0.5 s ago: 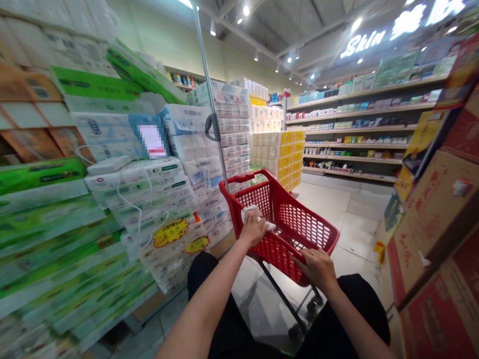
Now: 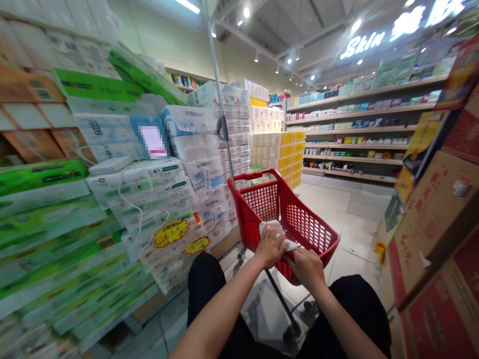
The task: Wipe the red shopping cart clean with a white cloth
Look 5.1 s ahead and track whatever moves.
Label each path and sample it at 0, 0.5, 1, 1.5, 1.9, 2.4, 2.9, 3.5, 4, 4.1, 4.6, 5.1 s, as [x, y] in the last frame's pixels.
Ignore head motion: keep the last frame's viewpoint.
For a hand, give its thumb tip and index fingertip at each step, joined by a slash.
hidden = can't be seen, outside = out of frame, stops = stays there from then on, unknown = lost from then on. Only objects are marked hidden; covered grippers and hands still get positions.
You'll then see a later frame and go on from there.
white cloth: [275, 232] [268, 230] [278, 245] [267, 236] [275, 245] [275, 245] [267, 244] [278, 247] [280, 254] [279, 254] [276, 248] [272, 251]
left hand: [288, 245]/[286, 240] [276, 241]/[277, 238] [293, 263]/[290, 251] [270, 244]/[272, 242] [287, 263]/[283, 255] [292, 258]/[286, 254] [268, 258]/[271, 250] [293, 263]/[287, 253] [276, 263]/[279, 256] [277, 264]/[277, 259] [278, 258]/[278, 258] [271, 260]/[270, 259]
right hand: [288, 255]/[292, 257] [289, 265]/[298, 259] [294, 257]/[293, 256] [282, 266]/[290, 260] [289, 261]/[289, 257] [292, 257]/[290, 256] [279, 265]/[287, 260] [293, 260]/[291, 256] [289, 263]/[290, 259] [288, 263]/[290, 260] [286, 263]/[285, 259] [300, 259]/[306, 256]

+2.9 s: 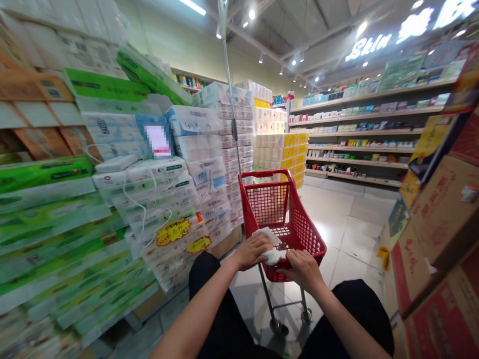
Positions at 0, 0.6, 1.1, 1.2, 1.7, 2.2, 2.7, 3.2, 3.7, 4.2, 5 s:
white cloth: [269, 245] [280, 249] [282, 256] [281, 256] [278, 250] [274, 253] [283, 252] [283, 260] [277, 254] [288, 262] [277, 238]
left hand: [270, 259]/[273, 252] [295, 265]/[289, 255] [278, 265]/[281, 259] [279, 266]/[279, 261] [279, 260]/[280, 260] [273, 262]/[272, 260] [286, 258]/[284, 256] [281, 267]/[276, 260] [275, 259]/[273, 257] [288, 275]/[287, 267] [275, 244]/[279, 239]
right hand: [280, 267]/[289, 262] [295, 262]/[293, 258] [291, 265]/[292, 261] [290, 266]/[292, 262] [288, 265]/[287, 261] [302, 261]/[308, 259] [299, 259]/[300, 257] [294, 265]/[298, 262] [294, 263]/[297, 257] [294, 274]/[292, 265] [288, 267]/[293, 263]

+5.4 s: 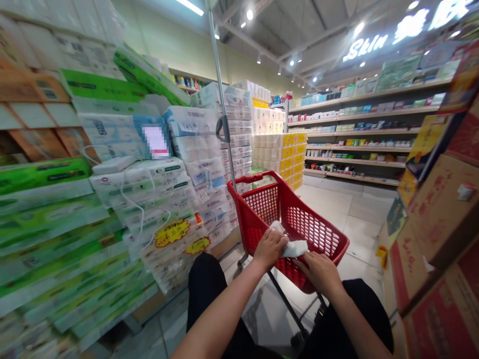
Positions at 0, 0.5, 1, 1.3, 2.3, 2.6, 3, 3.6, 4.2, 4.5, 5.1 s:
red shopping cart: [286, 228] [275, 230] [274, 229] [272, 227] [274, 225] [277, 228] [277, 225] [277, 220] [281, 218] [279, 219] [272, 221]
white cloth: [289, 242] [286, 243] [249, 220] [249, 216] [282, 245] [261, 227] [287, 249] [277, 241] [284, 249] [279, 250] [258, 248]
left hand: [284, 247]/[288, 241] [278, 243]/[282, 239] [246, 223]/[249, 219] [249, 221]/[251, 215] [274, 247]/[277, 239] [259, 233]/[261, 224] [286, 260]/[288, 251] [272, 243]/[276, 239] [287, 257]/[283, 251] [282, 258]/[278, 253] [256, 255]/[256, 249]
right hand: [296, 259]/[301, 261] [298, 258]/[303, 259] [295, 260]/[300, 260] [299, 266]/[307, 266] [291, 262]/[295, 264] [287, 264]/[292, 267] [289, 264]/[290, 268] [295, 260]/[300, 252] [291, 256]/[290, 250] [285, 259]/[288, 256] [289, 259]/[294, 256]

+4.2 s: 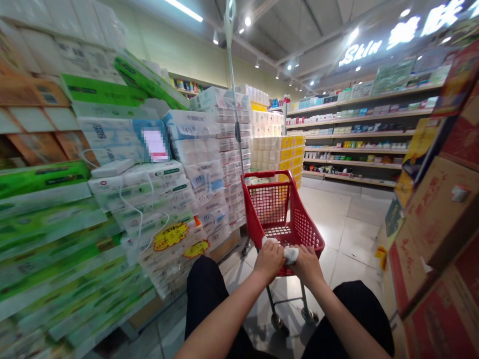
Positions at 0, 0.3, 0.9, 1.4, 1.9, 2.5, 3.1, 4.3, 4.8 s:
red shopping cart: [280, 220] [278, 221] [271, 223] [269, 223] [270, 223] [270, 225] [268, 225] [274, 227] [275, 228]
white cloth: [283, 251] [278, 252] [257, 251] [271, 255] [282, 257] [285, 259] [282, 255] [275, 257] [290, 237]
left hand: [286, 259]/[282, 253] [281, 260]/[277, 255] [255, 257]/[256, 252] [269, 260]/[265, 255] [270, 259]/[274, 246] [260, 251]/[261, 245] [257, 248]/[253, 256] [257, 246]/[255, 252] [257, 251]/[256, 258]
right hand: [290, 258]/[289, 252] [284, 261]/[287, 258] [288, 261]/[293, 258] [284, 260]/[286, 259] [299, 256]/[291, 234] [269, 263]/[270, 259] [276, 262]/[275, 261] [269, 267]/[268, 262] [289, 239]/[285, 235]

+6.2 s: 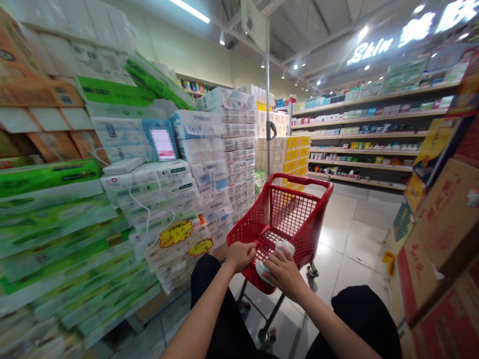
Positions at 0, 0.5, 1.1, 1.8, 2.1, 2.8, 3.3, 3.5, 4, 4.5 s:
red shopping cart: [281, 229] [281, 231] [281, 231] [279, 228] [278, 228] [296, 229] stops
white cloth: [273, 260] [298, 233] [270, 260] [282, 242] [296, 228] [307, 229] [306, 230] [316, 226] [303, 232] [282, 243]
left hand: [254, 249]/[253, 255] [253, 254]/[253, 259] [247, 246]/[246, 255] [275, 259]/[266, 242] [272, 259]/[268, 257] [268, 252]/[270, 247] [266, 250]/[265, 251] [266, 250]/[264, 250] [266, 250]/[266, 242] [265, 252]/[266, 237]
right hand: [263, 274]/[264, 268] [297, 238]/[292, 233] [264, 268]/[260, 262] [279, 245]/[276, 240] [295, 230]/[291, 226] [302, 235]/[299, 228] [307, 236]/[301, 229] [318, 232]/[309, 226] [302, 237]/[294, 232] [277, 249]/[271, 245]

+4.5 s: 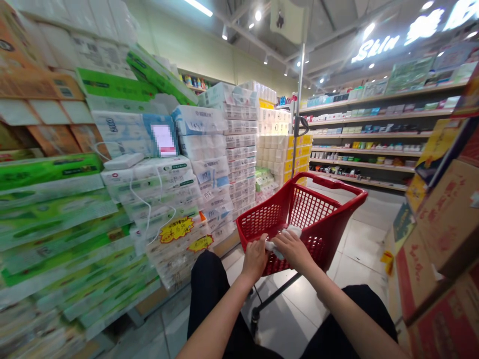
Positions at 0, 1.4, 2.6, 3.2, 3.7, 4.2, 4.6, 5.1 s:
red shopping cart: [299, 226] [299, 226] [294, 223] [292, 223] [288, 225] [287, 223] stops
white cloth: [283, 241] [304, 232] [288, 236] [271, 244] [273, 258] [275, 251] [278, 255] [281, 246]
left hand: [266, 250]/[267, 235] [273, 255]/[272, 240] [283, 242]/[282, 235] [272, 251]/[272, 246] [273, 263]/[274, 255] [280, 256]/[278, 253] [277, 257]/[280, 253] [283, 255]/[285, 253]
right hand: [277, 247]/[272, 243] [305, 237]/[300, 232] [306, 238]/[295, 227] [296, 233]/[292, 230] [294, 239]/[294, 245] [286, 249]/[287, 256] [300, 251]/[302, 258] [293, 250]/[292, 255]

